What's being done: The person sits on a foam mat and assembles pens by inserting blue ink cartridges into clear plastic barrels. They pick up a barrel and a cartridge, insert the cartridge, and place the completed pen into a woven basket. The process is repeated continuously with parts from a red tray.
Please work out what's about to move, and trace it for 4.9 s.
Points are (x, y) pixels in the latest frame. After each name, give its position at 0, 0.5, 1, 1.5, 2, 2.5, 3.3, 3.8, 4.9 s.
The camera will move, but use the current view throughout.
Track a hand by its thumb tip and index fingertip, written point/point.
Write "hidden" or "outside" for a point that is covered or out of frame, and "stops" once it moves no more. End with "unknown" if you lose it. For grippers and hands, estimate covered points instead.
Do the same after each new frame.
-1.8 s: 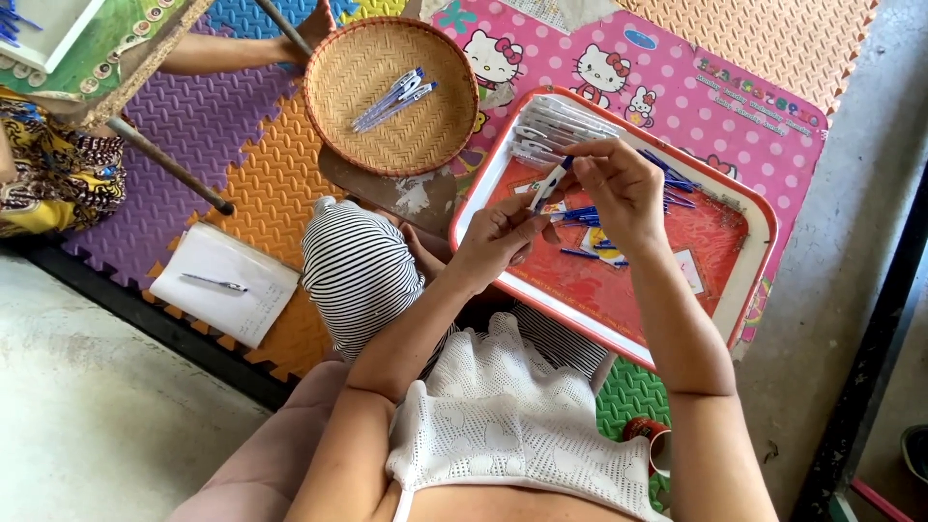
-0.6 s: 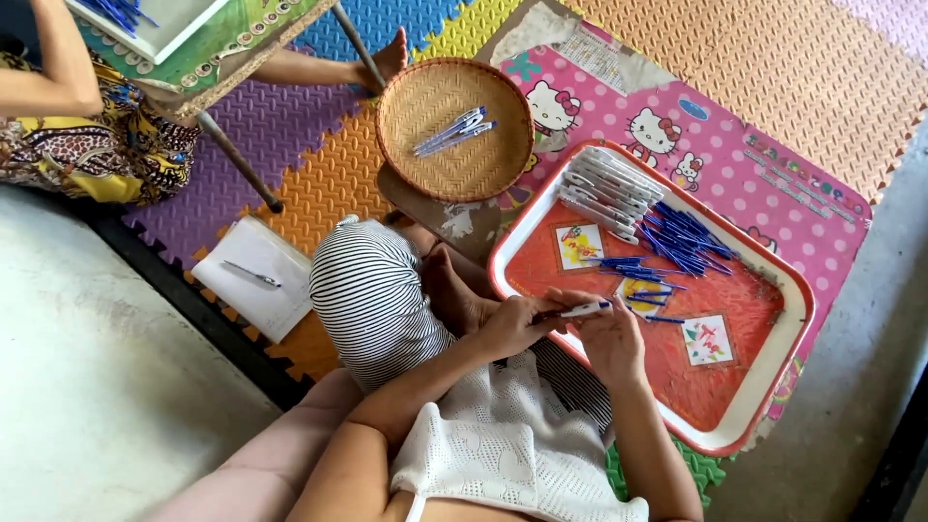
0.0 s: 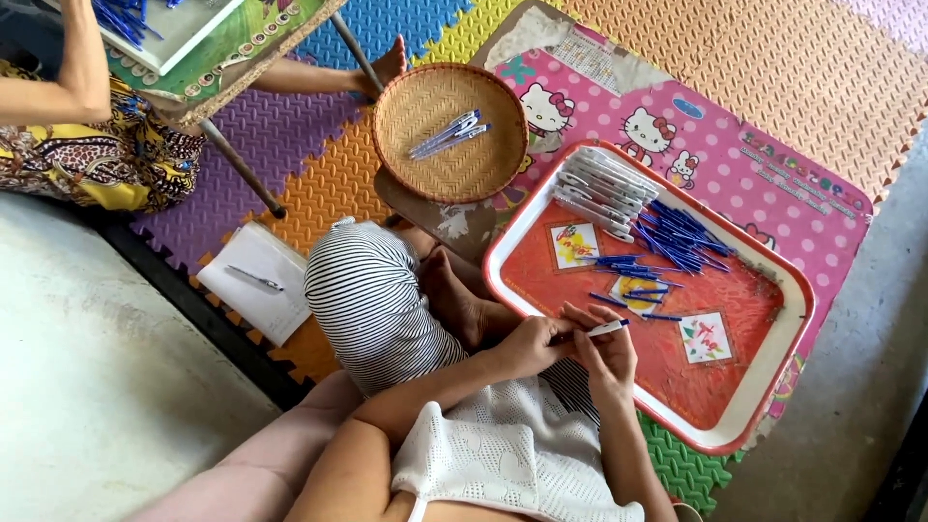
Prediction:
white and blue pen: (594, 331) (457, 121) (452, 118) (450, 112) (438, 127) stops
left hand: (587, 343)/(595, 341) (454, 131)/(449, 108) (452, 132)/(433, 105) (460, 126)/(440, 97) (494, 124)/(485, 92) (651, 237)/(650, 242) (672, 368)/(672, 332) (642, 302)/(654, 304) (737, 289)/(754, 286)
right hand: (582, 335)/(594, 306) (665, 358)/(690, 322) (643, 356)/(658, 324) (635, 354)/(640, 327) (636, 351)/(637, 328) (636, 358)/(631, 336) (670, 345)/(665, 332) (892, 287)/(903, 299) unknown

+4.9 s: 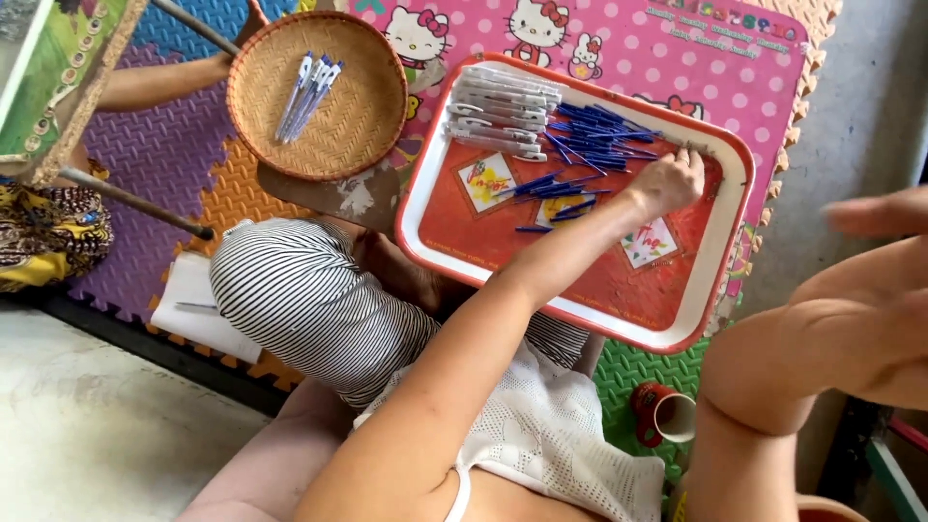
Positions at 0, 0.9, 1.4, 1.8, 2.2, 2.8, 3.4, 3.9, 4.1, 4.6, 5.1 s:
thin blue ink cartridge: hidden (704, 288) (688, 283) (696, 279) (677, 288) (553, 283) (546, 295) (550, 305) (561, 294) (603, 287) (594, 276)
left hand: (676, 167)/(692, 159) (675, 158)/(675, 175) (664, 150)/(671, 162) (666, 152)/(671, 158) (538, 248)/(535, 252) (508, 313)/(507, 309) (515, 322)/(507, 320) (518, 309)/(520, 300) (537, 308)/(543, 275) (499, 141)/(513, 133) (496, 148)/(512, 142)

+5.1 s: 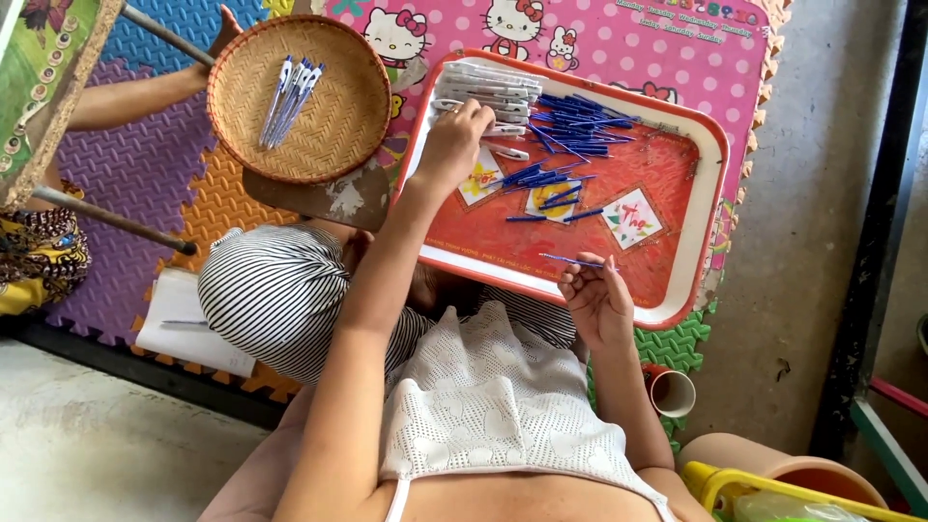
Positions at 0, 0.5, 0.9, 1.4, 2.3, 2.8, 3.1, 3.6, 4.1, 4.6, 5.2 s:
clear pen barrel with white clip: (490, 129) (512, 187) (514, 225) (494, 252) (437, 208) (433, 205) (449, 217) (468, 239) (479, 247) stops
thin blue ink cartridge: (577, 262) (593, 232) (581, 249) hidden hidden hidden hidden hidden hidden hidden hidden
blue pen plunger: (526, 219) (526, 219) (526, 219) (526, 219) (526, 219) (526, 219) (484, 240) (507, 206) (519, 214) (504, 219) hidden
left hand: (473, 143)/(488, 136) (495, 185)/(507, 181) (491, 222)/(507, 221) (489, 267)/(497, 247) (434, 218)/(443, 195) (435, 218)/(443, 196) (460, 234)/(457, 212) (469, 255)/(475, 237) (477, 263)/(484, 243) (484, 281)/(501, 262) (487, 276)/(501, 249)
right hand: (610, 264)/(584, 253) (621, 245)/(597, 224) (594, 254)/(572, 241) (535, 264)/(530, 234) (561, 188)/(552, 181) (543, 202)/(539, 195) (495, 245)/(486, 237) (536, 193)/(529, 188) (517, 210)/(510, 206) (502, 233)/(485, 205) (470, 270)/(499, 197)

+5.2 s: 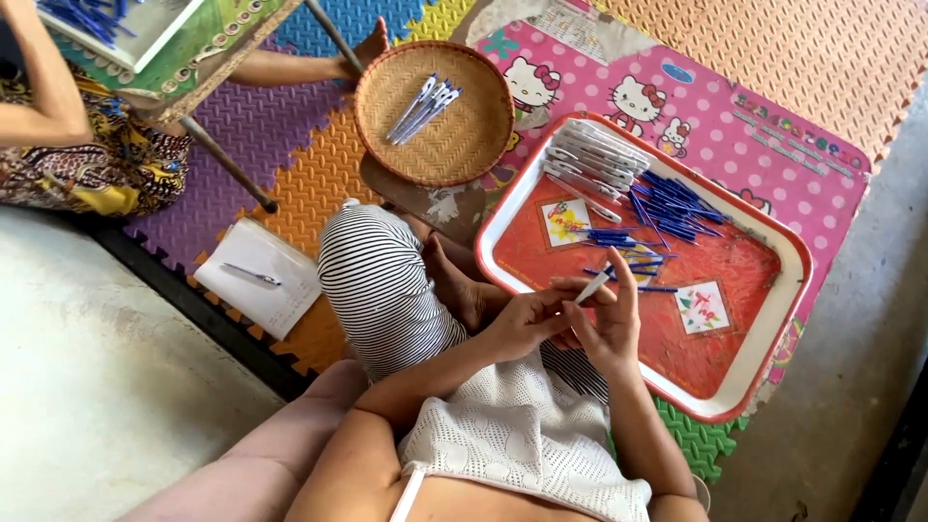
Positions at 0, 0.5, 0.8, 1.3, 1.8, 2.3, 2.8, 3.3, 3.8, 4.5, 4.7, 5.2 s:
clear pen barrel with white clip: (587, 291) (577, 292) (584, 285) (596, 296) (590, 310) (594, 313) (501, 164) (425, 99) (414, 105) stops
left hand: (572, 316)/(590, 295) (569, 309)/(585, 292) (571, 310)/(585, 290) (570, 319)/(582, 297) (565, 318)/(580, 298) (573, 329)/(587, 307) (487, 182)/(489, 171) (438, 124)/(431, 115) (515, 139)/(517, 127) (625, 224)/(629, 213) (618, 233)/(617, 223) (616, 241)/(619, 235)
right hand: (564, 305)/(617, 247) (574, 306)/(598, 254) (573, 294)/(616, 246) (581, 303)/(618, 256) (643, 301)/(583, 296) (600, 327)/(596, 301) (632, 320)/(654, 288) (631, 324)/(652, 292) (622, 322)/(633, 295) (620, 322)/(619, 303) stops

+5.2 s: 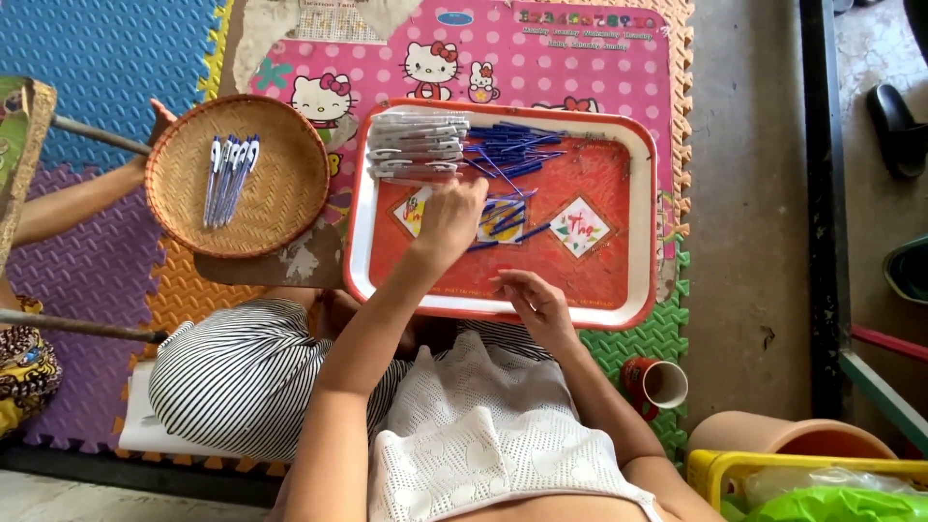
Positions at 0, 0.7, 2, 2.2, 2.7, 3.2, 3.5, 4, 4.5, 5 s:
clear pen barrel with white clip: (418, 183) (418, 183) (418, 183) (418, 183) (441, 183) (479, 212) (476, 249) (444, 301) (423, 304) (219, 267)
thin blue ink cartridge: hidden (610, 262) (555, 260) (539, 270) (574, 259) (564, 233) (548, 252) hidden hidden hidden
left hand: (479, 207)/(477, 201) (535, 210)/(534, 212) (516, 263)/(518, 255) (536, 278)/(537, 262) (441, 187)/(449, 181) (466, 216)/(478, 212) (463, 253)/(481, 245) (444, 318)/(451, 291) (431, 304)/(435, 281) (239, 286)/(242, 264)
right hand: (506, 288)/(498, 269) (623, 270)/(613, 253) (577, 260)/(557, 254) (560, 273)/(543, 263) (590, 263)/(580, 254) (579, 245)/(573, 234) (557, 259)/(553, 252) (462, 293)/(448, 262) (422, 394)/(405, 394) (413, 473)/(428, 452)

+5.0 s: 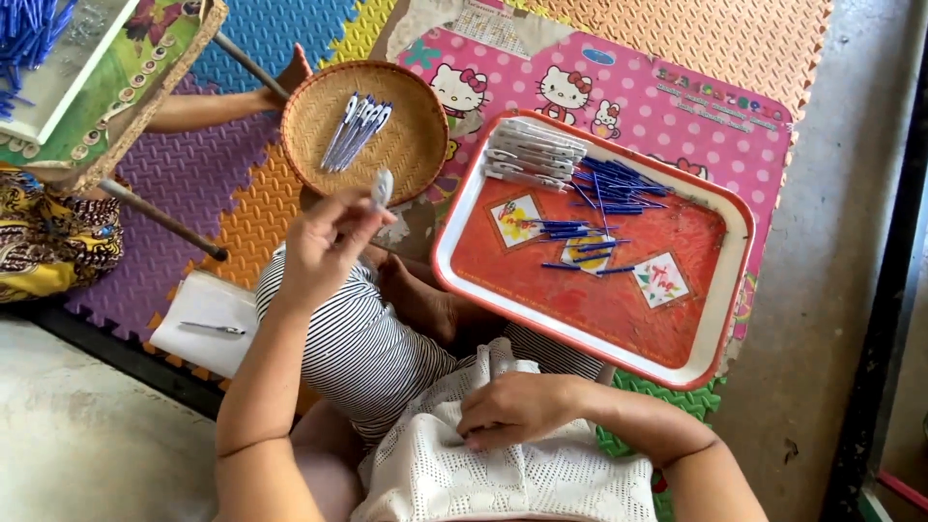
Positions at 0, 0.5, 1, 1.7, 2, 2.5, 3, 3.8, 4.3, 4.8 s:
clear pen barrel with white clip: (377, 197) (361, 184) (357, 175) (374, 167) (381, 165) (391, 170) (390, 162) (411, 178) (382, 182) (300, 57)
left hand: (381, 221)/(389, 202) (367, 201)/(371, 178) (363, 190)/(365, 166) (381, 181)/(380, 158) (390, 179)/(391, 157) (397, 180)/(397, 157) (391, 178)/(391, 159) (405, 193)/(410, 173) (384, 182)/(383, 149) (308, 57)/(299, 24)
right hand: (469, 446)/(479, 434) (441, 437)/(411, 413) (441, 440)/(413, 386) outside outside outside (485, 425)/(485, 443) (667, 241)/(667, 234) (605, 211)/(623, 198) (652, 198)/(663, 177)

